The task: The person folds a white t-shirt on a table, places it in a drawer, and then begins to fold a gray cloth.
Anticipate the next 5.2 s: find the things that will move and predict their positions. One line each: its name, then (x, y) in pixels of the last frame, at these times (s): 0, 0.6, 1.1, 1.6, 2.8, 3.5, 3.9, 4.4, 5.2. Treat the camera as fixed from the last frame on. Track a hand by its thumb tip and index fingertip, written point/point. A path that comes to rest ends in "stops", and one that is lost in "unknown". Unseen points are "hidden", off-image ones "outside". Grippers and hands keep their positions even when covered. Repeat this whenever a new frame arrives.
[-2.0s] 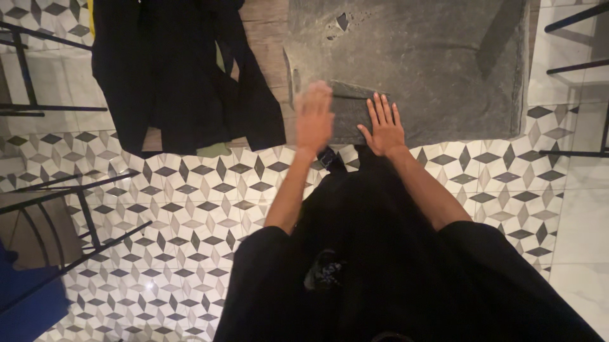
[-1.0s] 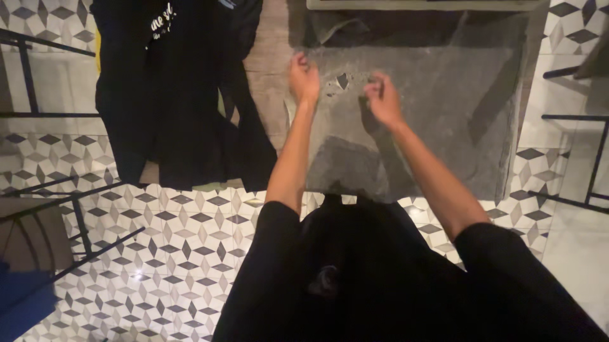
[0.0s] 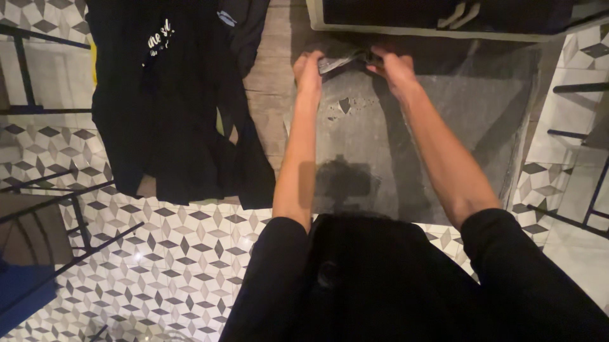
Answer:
left hand: (318, 51)/(319, 53) (317, 76)/(324, 78) (316, 81)/(310, 71) (317, 95)/(295, 69) (312, 98)/(305, 70) (353, 101)/(347, 74) (383, 74)/(376, 50) (387, 58)/(387, 49) (395, 149)/(404, 124)
right hand: (382, 57)/(374, 47) (367, 71)/(366, 74) (377, 69)/(384, 63) (373, 70)/(382, 60) (357, 107)/(366, 75) (465, 85)/(499, 64) (476, 85)/(489, 52) (522, 78)/(529, 59) (478, 167)/(503, 150)

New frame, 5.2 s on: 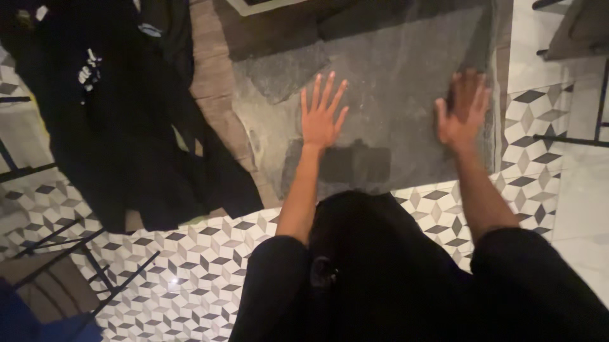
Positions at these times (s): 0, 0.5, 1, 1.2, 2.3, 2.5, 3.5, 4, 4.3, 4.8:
gray t-shirt: (369, 101) (369, 101) (369, 101) (369, 88) (364, 92) (363, 93) (363, 106) (360, 112) (358, 117) (352, 101)
left hand: (346, 108)/(345, 80) (312, 166)/(298, 145) (281, 198)/(258, 191) (284, 196)/(265, 191) (286, 184)/(279, 185) (287, 196)/(279, 196) (285, 197)/(284, 192) (281, 204)/(287, 191) (283, 194)/(275, 186) (251, 151)/(250, 147)
right hand: (438, 101)/(459, 75) (371, 149)/(386, 121) (440, 143)/(471, 131) (465, 151)/(500, 155) (473, 153)/(461, 148) (475, 151)/(464, 141) (503, 168)/(512, 153) (512, 172)/(512, 158) (527, 150)/(532, 137) (516, 94)/(523, 84)

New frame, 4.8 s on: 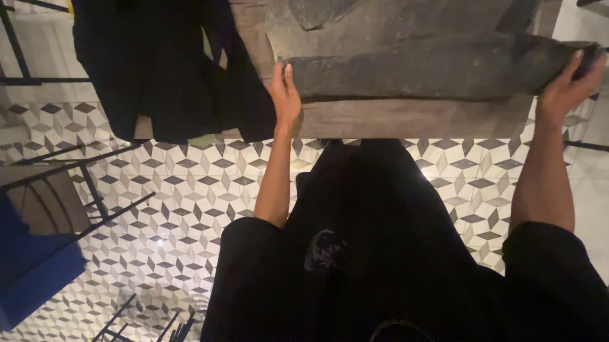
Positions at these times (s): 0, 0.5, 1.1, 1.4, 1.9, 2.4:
left hand: (290, 67)/(288, 65) (288, 55)/(287, 52) (310, 61)/(295, 47) (374, 86)/(383, 57) (315, 75)/(315, 48) (362, 72)/(364, 43)
right hand: (580, 52)/(588, 45) (548, 44)/(558, 37) (513, 44)/(554, 23) (401, 78)/(407, 48) (452, 75)/(471, 44) (398, 69)/(413, 36)

